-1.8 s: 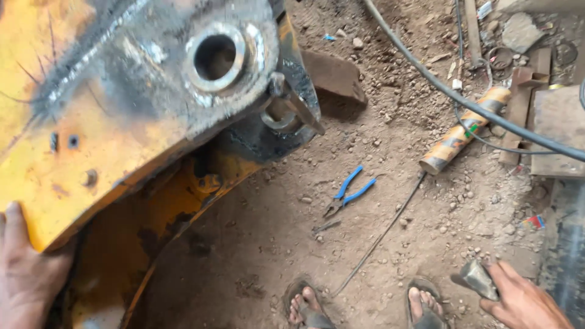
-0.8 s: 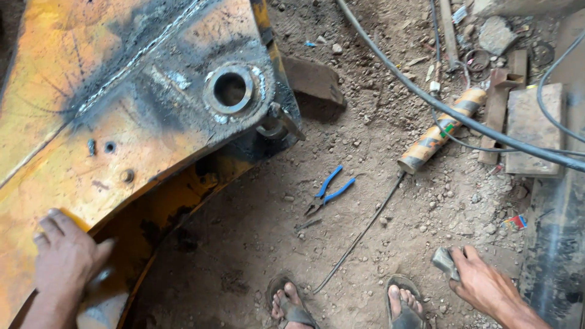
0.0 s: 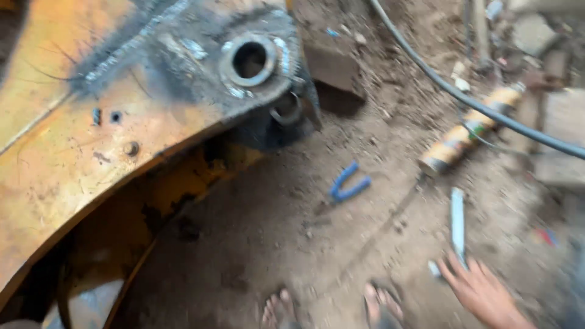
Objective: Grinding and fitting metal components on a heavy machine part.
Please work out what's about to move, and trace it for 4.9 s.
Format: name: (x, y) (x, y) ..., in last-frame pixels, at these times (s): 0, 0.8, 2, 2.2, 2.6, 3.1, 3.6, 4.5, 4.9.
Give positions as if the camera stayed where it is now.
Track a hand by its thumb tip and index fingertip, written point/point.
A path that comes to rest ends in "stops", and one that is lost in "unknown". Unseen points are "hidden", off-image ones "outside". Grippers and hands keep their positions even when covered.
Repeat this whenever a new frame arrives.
metal-handled hammer: (456, 239) hidden hidden hidden hidden hidden (504, 280) stops
blue-handled pliers: (342, 189) (342, 189) (342, 217) (342, 218) (342, 220) (347, 230) (344, 224) stops
steel pivot pin: hidden hidden hidden hidden hidden hidden hidden (272, 180) (267, 168)
left hand: (290, 314)/(287, 308) (118, 223)/(74, 206) (95, 220)/(46, 205) (94, 223)/(52, 212) (91, 227)/(47, 220) (265, 259)/(241, 241) (247, 229)/(226, 223) (292, 238)/(275, 225) (284, 278)/(276, 265)
right hand: (462, 291)/(442, 267) (296, 249)/(297, 235) (354, 203)/(343, 193) (354, 202)/(344, 190) (357, 203)/(348, 191) (372, 218)/(367, 197) (402, 208)/(403, 189) (381, 223)/(384, 204) (270, 184)/(284, 166)

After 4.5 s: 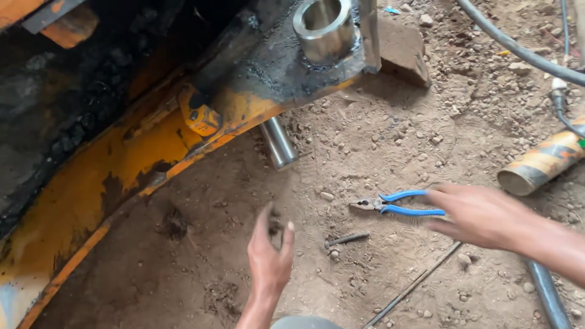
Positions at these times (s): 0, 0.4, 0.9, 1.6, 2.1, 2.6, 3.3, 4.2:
blue-handled pliers: (398, 204) (398, 204) (398, 204) (429, 204) (303, 137) (352, 255) (573, 230) (418, 194)
steel pivot pin: (277, 142) (273, 126) (277, 154) (277, 154) (277, 154) (356, 209) outside (336, 252)
left hand: (289, 227)/(267, 207) (264, 289)/(255, 270) (271, 237)/(258, 218) (339, 227)/(346, 202) (351, 310)/(357, 286) (302, 302)/(312, 272) unknown
right hand: (423, 225)/(429, 202) (272, 151)/(295, 133) (400, 294)/(399, 279) (472, 222)/(467, 191) (346, 130)/(341, 126) (380, 227)/(374, 218) (524, 208)/(523, 202) (418, 185)/(423, 176)

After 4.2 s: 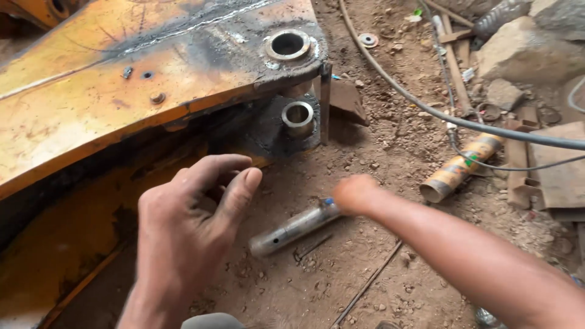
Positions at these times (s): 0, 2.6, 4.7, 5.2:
steel pivot pin: (297, 228) (328, 203) stops
left hand: (258, 176)/(248, 162) (230, 284)/(233, 272) unknown
right hand: (344, 205)/(348, 200) (407, 259)/(396, 253) (434, 246)/(466, 218) (436, 248)/(465, 220)

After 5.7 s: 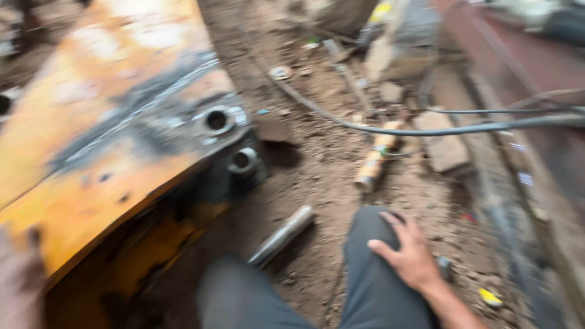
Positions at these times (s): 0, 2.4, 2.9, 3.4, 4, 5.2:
right hand: (370, 246)/(382, 216) (379, 217)/(387, 197) (493, 93)/(509, 79) (487, 92)/(499, 82) (468, 78)/(476, 51) (452, 109)/(461, 88)

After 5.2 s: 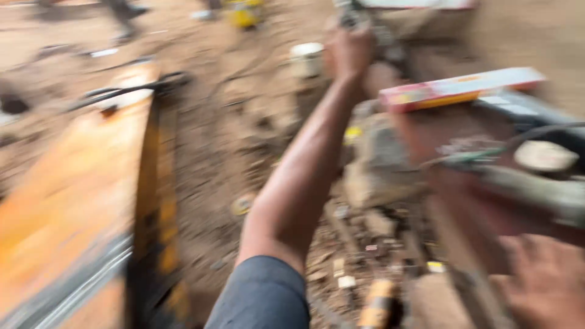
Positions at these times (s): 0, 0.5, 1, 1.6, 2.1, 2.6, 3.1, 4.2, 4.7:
steel plate with round hole: (370, 32) (257, 311) outside outside outside outside outside outside outside
left hand: (365, 33)/(358, 33) (251, 236)/(238, 217) outside outside outside outside outside outside outside

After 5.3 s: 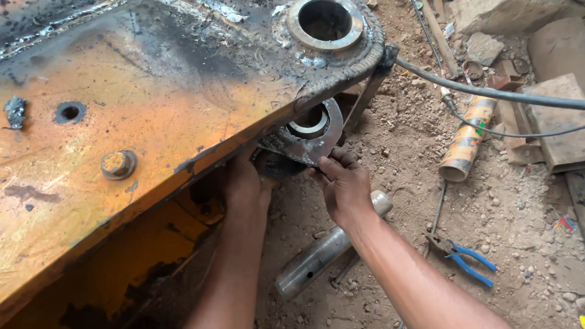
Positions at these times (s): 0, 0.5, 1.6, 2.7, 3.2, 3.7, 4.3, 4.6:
steel plate with round hole: (303, 137) (311, 133) (327, 130) (324, 119) (327, 121) (326, 119) (325, 118) (332, 116)
left hand: (255, 138)/(233, 128) (262, 137)/(240, 128) (267, 147)/(256, 140) (266, 128)/(262, 121) (260, 132)/(258, 126) (269, 130)/(264, 127) (272, 130)/(270, 134) (278, 128)/(276, 130)
right hand: (327, 157)/(327, 148) (330, 154)/(328, 150) (347, 143)/(345, 138) (334, 128)/(328, 125) (325, 137)/(321, 137) (332, 133)/(329, 132) (329, 133)/(323, 135) (331, 133)/(322, 133)

